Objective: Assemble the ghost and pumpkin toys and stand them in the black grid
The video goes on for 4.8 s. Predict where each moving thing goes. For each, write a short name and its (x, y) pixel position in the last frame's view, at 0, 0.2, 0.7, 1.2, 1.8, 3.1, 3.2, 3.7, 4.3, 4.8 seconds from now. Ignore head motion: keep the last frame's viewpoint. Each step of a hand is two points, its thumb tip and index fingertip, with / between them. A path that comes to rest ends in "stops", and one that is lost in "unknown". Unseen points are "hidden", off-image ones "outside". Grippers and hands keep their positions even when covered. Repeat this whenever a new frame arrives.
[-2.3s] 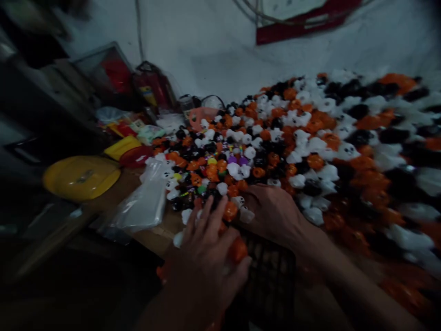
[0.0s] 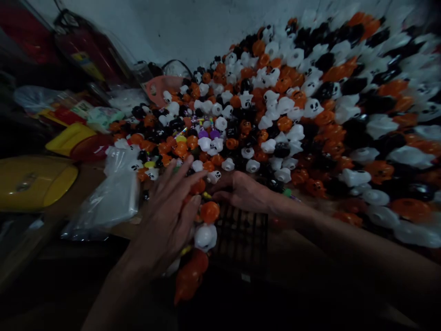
black toy with green collar: (273, 185) (273, 185) (273, 185) (238, 183) (218, 192) hidden hidden (213, 189) stops
left hand: (200, 197)/(208, 173) (210, 196)/(217, 190) (207, 191)/(215, 188) (208, 191)/(216, 191) (206, 192)/(212, 182) (223, 186)/(223, 188) (183, 164)/(196, 155) (133, 217)/(153, 190) (139, 205)/(157, 182) (131, 231)/(161, 207)
right hand: (218, 196)/(207, 200) (217, 196)/(207, 199) (298, 200)/(294, 201) (237, 200)/(232, 198) (225, 202)/(224, 203) (225, 204)/(224, 208) (223, 204)/(225, 211) (235, 203)/(231, 179) (235, 200)/(236, 174) (230, 264)/(222, 240)

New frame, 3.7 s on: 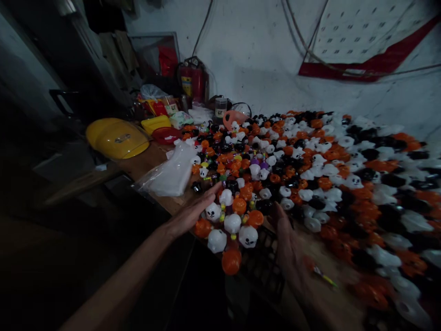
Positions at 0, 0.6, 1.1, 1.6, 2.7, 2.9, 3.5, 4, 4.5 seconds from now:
round orange pumpkin toy: (203, 228) (203, 228) (203, 228) (203, 228) (203, 228) (203, 228) (206, 220) (206, 223) (206, 226)
left hand: (214, 193)/(224, 183) (217, 188)/(224, 179) (199, 202)/(215, 198) (193, 211)/(208, 200) (195, 206)/(194, 189) (185, 212)/(188, 202) (220, 244)/(220, 221) (225, 242)/(222, 213) (226, 248)/(204, 200)
right hand: (281, 220)/(276, 203) (280, 218)/(281, 201) (252, 273)/(252, 248) (250, 269)/(247, 251) (305, 221)/(296, 210) (264, 183)/(256, 178) (240, 263)/(237, 234) (241, 253)/(237, 233) (238, 251)/(235, 235)

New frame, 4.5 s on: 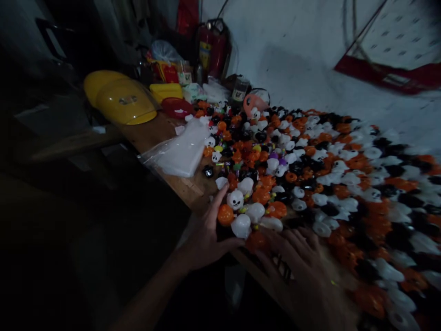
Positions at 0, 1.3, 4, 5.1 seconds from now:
black plastic grid: (284, 267) (279, 241) stops
left hand: (245, 242)/(226, 187) (244, 248)/(213, 195) (243, 239)/(232, 218) (276, 248)/(280, 213)
right hand: (262, 248)/(260, 231) (282, 256)/(270, 256) (303, 317)/(288, 297) (244, 251)/(240, 245)

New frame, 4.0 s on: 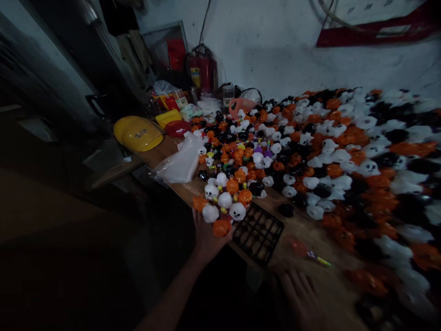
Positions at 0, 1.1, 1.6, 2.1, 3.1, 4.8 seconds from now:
left hand: (233, 228)/(223, 211) (241, 227)/(247, 199) (179, 159)/(170, 151) (181, 154)/(177, 145) (214, 164)/(215, 152) (198, 175)/(209, 166)
right hand: (287, 294)/(276, 277) (240, 240)/(237, 236) unknown

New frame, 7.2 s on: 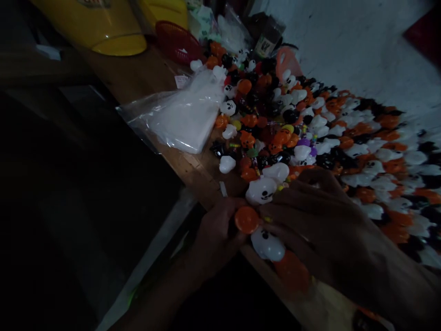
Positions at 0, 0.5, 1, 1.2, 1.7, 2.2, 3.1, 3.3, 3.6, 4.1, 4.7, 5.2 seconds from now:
black plastic grid: (299, 269) (299, 269) (299, 269) (299, 269) (299, 269) (306, 242) (309, 251) stops
orange pumpkin toy on a stick: hidden hidden hidden hidden hidden (364, 256) (331, 244) (350, 259) (353, 279) (328, 275) (307, 263) (332, 275)
round orange pumpkin toy: (246, 220) (253, 213) (260, 214) stops
left hand: (249, 224)/(249, 211) (248, 222)/(250, 209) (252, 222)/(250, 175) (294, 200)/(290, 154) (303, 190)/(300, 153) (305, 256)/(342, 217) (324, 265)/(351, 241) (318, 239)/(316, 231) (315, 239)/(315, 234) (316, 238)/(314, 233) (339, 301)/(344, 251) (326, 286)/(367, 263)
right hand: (273, 224)/(266, 222) (274, 225)/(265, 216) (346, 204)/(329, 188) (361, 202)/(362, 166) (359, 218)/(373, 177) (293, 278)/(295, 269) (315, 268)/(308, 268) (319, 275)/(317, 275) (303, 272)/(297, 270) (292, 271)/(287, 271) (284, 267)/(278, 268) (362, 300)/(347, 286)

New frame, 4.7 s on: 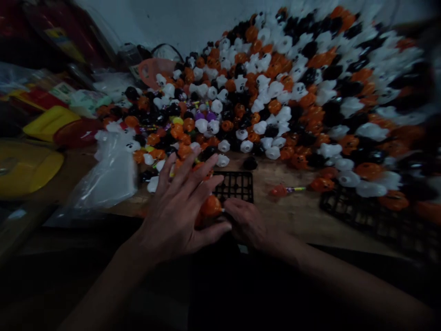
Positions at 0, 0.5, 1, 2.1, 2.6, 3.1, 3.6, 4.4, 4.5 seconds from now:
toy stick with red-orange top: (278, 191) (275, 190) (248, 176) (246, 167) (251, 163) (272, 160) (256, 168) (246, 198) hidden
white ghost shell: (223, 161) (223, 161) (223, 161) (223, 161) (229, 154) (240, 144) (243, 160) hidden hidden
left hand: (224, 218)/(222, 182) (219, 214)/(226, 181) (211, 206)/(215, 202) unknown
right hand: (219, 218)/(220, 221) (300, 189)/(290, 187) (255, 187)/(250, 186) (257, 170)/(252, 172) (265, 170)/(257, 171) (287, 172)/(277, 165) (281, 180)/(267, 184) (277, 216)/(261, 212) (276, 216)/(260, 214)

